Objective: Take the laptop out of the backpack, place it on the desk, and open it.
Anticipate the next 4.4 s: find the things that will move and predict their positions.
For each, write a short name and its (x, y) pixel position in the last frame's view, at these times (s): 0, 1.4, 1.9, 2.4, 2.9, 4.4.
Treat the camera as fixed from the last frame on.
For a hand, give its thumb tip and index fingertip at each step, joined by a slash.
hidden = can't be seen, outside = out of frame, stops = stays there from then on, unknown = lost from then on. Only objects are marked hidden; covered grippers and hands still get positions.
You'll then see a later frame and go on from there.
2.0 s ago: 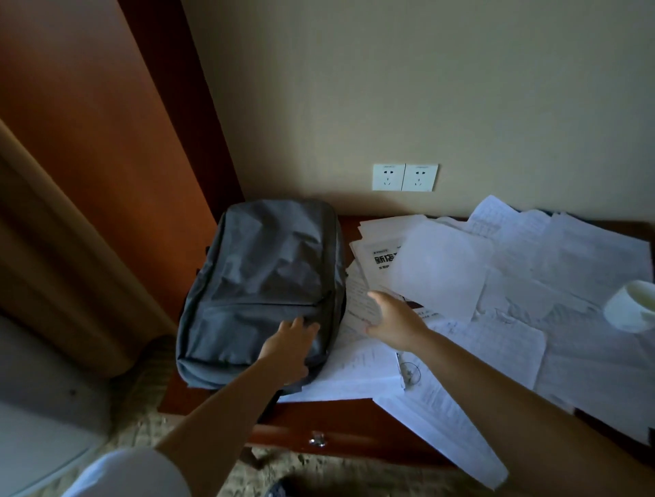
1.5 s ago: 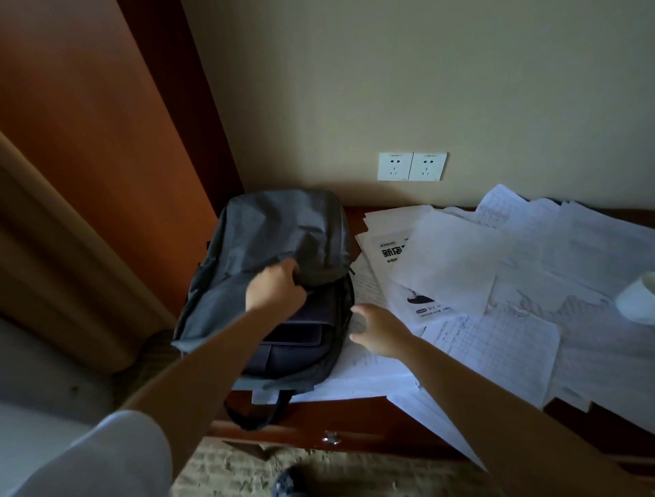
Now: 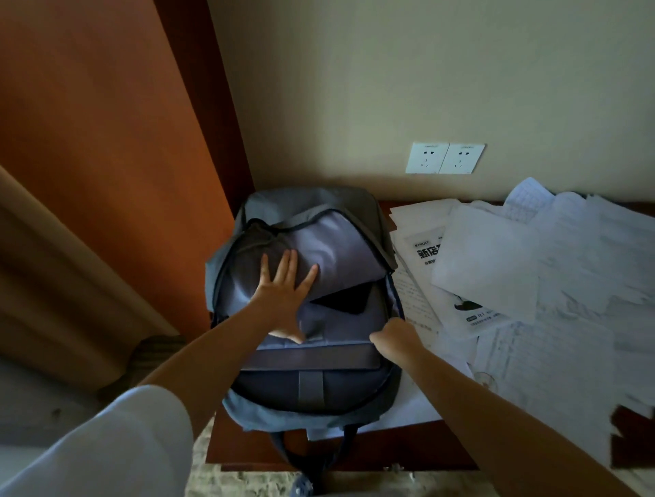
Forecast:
gray backpack: (303, 307) (307, 286) (307, 280) (322, 292) (339, 298) (332, 297)
gray Huawei laptop: (307, 357) (321, 315) (375, 334) (479, 371) (502, 353) (569, 313)
left hand: (307, 336)/(315, 261) (312, 270)/(319, 258) (324, 293)/(321, 278) (304, 335)/(320, 287) (392, 351)/(363, 344) (432, 283)/(418, 301)
right hand: (379, 334)/(383, 341) (316, 313)/(325, 313) (397, 337)/(393, 325) (528, 339)/(523, 332) outside outside

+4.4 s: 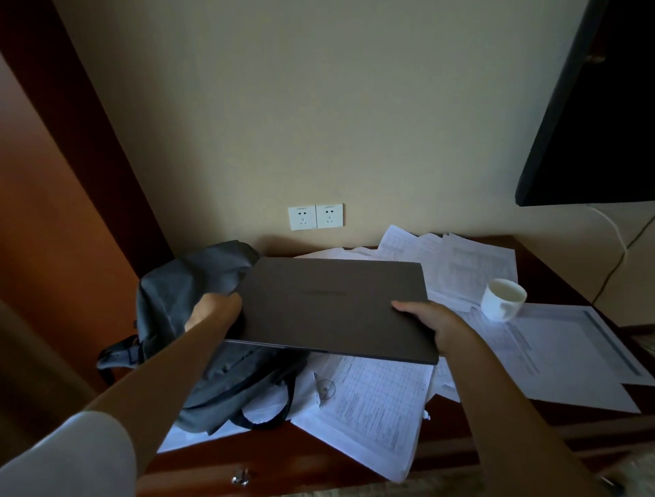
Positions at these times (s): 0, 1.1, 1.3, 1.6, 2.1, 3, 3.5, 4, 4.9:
gray backpack: (210, 328) (210, 328) (203, 332) (206, 332) (192, 341) (186, 341) stops
gray Huawei laptop: (330, 305) (285, 341) (284, 343) (282, 344) (271, 348) (272, 351) (300, 340) (358, 308) (366, 304)
left hand: (235, 294)/(230, 310) (190, 349)/(190, 354) (172, 369)/(151, 386) (170, 370)/(161, 384) (114, 358)/(113, 371) (199, 336)/(190, 341) (229, 327)/(237, 335) (289, 300)/(290, 306) (307, 309)/(303, 314)
right hand: (389, 305)/(398, 309) (339, 327)/(360, 348) (335, 325)/(356, 346) (334, 326)/(355, 347) (322, 325)/(344, 341) (322, 336)/(345, 358) (361, 305)/(383, 326) (414, 283)/(432, 303) (405, 291)/(430, 295)

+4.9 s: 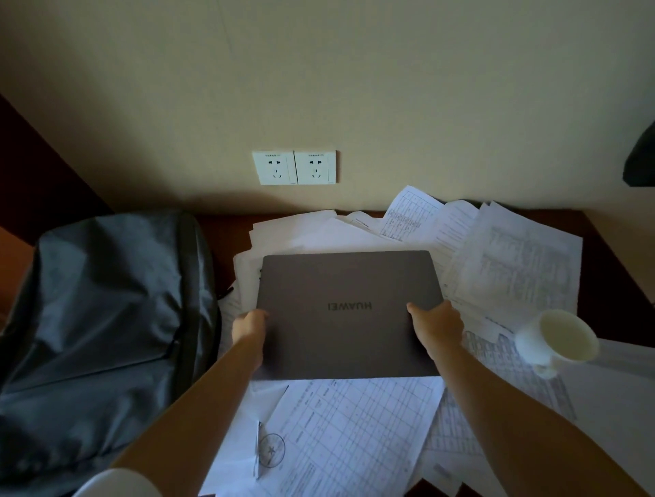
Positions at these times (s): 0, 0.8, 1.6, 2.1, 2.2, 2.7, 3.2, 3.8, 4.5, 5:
gray Huawei laptop: (349, 313) (349, 314) (353, 314) (353, 315) (354, 315) (354, 314) (357, 312) (348, 290) (345, 268) (351, 264)
left hand: (265, 314)/(263, 316) (261, 329)/(256, 316) (267, 388)/(250, 327) (227, 363)/(232, 332) (239, 366)/(246, 339) (262, 386)/(243, 323) (265, 365)/(242, 321) (266, 374)/(257, 299) (263, 376)/(262, 292) (264, 378)/(262, 293)
right hand: (408, 301)/(443, 307) (387, 322)/(418, 307) (335, 372)/(317, 323) (304, 368)/(291, 338) (307, 371)/(288, 331) (312, 375)/(283, 326) (309, 364)/(292, 322) (304, 228)/(285, 228) (306, 209)/(326, 160) (298, 182)/(327, 130)

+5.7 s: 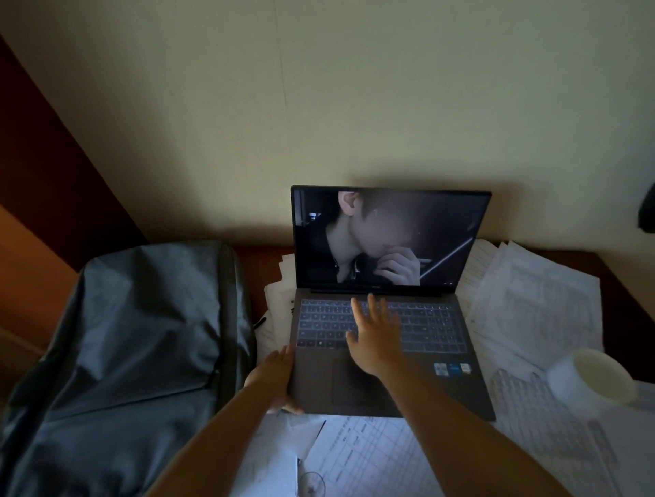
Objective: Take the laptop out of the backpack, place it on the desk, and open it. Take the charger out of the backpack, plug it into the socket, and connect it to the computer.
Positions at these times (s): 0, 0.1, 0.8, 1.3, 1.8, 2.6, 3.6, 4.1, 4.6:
gray backpack: (138, 369) (138, 369) (138, 369) (162, 367) (166, 362) (165, 366) (188, 378) (190, 359) (188, 355)
white charger with cable: hidden hidden hidden hidden hidden hidden hidden (134, 297) (152, 293)
left hand: (306, 410)/(291, 338) (305, 411)/(291, 346) (246, 379)/(241, 357) (207, 483)/(219, 404) (165, 479)/(185, 442) (87, 451)/(79, 387) (131, 360)/(160, 301) (125, 271)/(142, 260) (122, 270)/(141, 263)
right hand: (346, 327)/(354, 293) (342, 347)/(348, 314) (298, 378)/(302, 346) (237, 399)/(248, 372) (234, 425)/(236, 405) (181, 343)/(175, 329) (187, 346)/(177, 341) (165, 344)/(174, 322) (160, 309)/(165, 289)

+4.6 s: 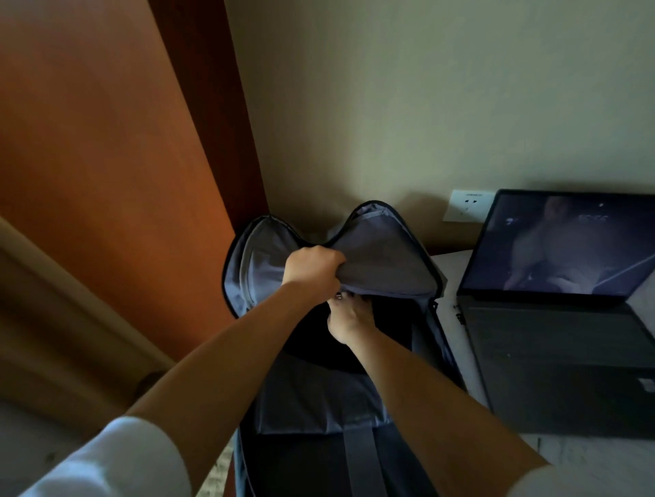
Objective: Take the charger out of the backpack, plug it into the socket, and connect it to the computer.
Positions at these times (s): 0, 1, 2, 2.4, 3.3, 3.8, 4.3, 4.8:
gray backpack: (338, 359) (342, 377) (338, 379) (336, 383) (339, 378) (312, 389) (305, 380) (305, 380)
white charger with cable: (339, 296) (348, 350) (381, 407) (519, 468) outside (575, 416) (467, 400) (610, 436)
left hand: (332, 273)/(342, 266) (341, 287)/(351, 276) (339, 341)/(355, 278) (368, 302)/(369, 247) outside/(460, 438) outside/(441, 496) (386, 366)/(371, 350) (499, 352)/(486, 327)
right hand: (334, 312)/(329, 291) (350, 371)/(357, 365) (372, 434)/(366, 397) (472, 448)/(454, 411) (633, 474)/(603, 421) (519, 426)/(530, 363) (444, 429)/(444, 362) (568, 428)/(557, 394)

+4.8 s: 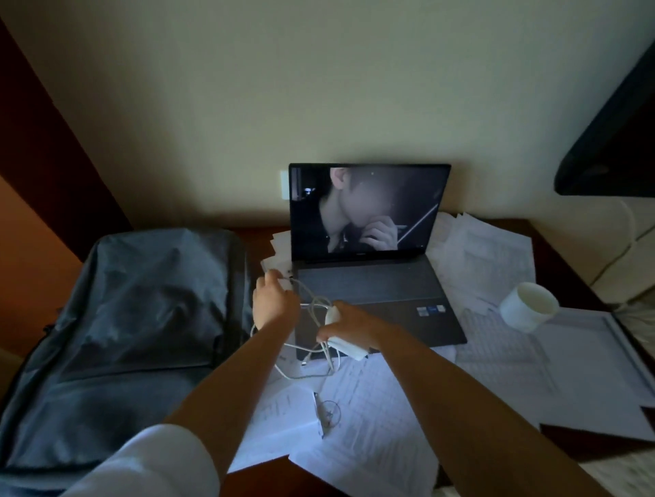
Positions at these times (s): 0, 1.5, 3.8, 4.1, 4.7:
white charger with cable: (336, 338) (379, 367) (379, 370) (370, 370) (363, 379)
left hand: (283, 294)/(281, 277) (319, 303)/(300, 300) (306, 307)/(309, 310) (269, 291)/(264, 300) (279, 299)/(286, 254)
right hand: (319, 341)/(324, 320) (389, 302)/(393, 290) (367, 335)/(372, 335) (366, 319)/(361, 322) (316, 234)/(311, 236)

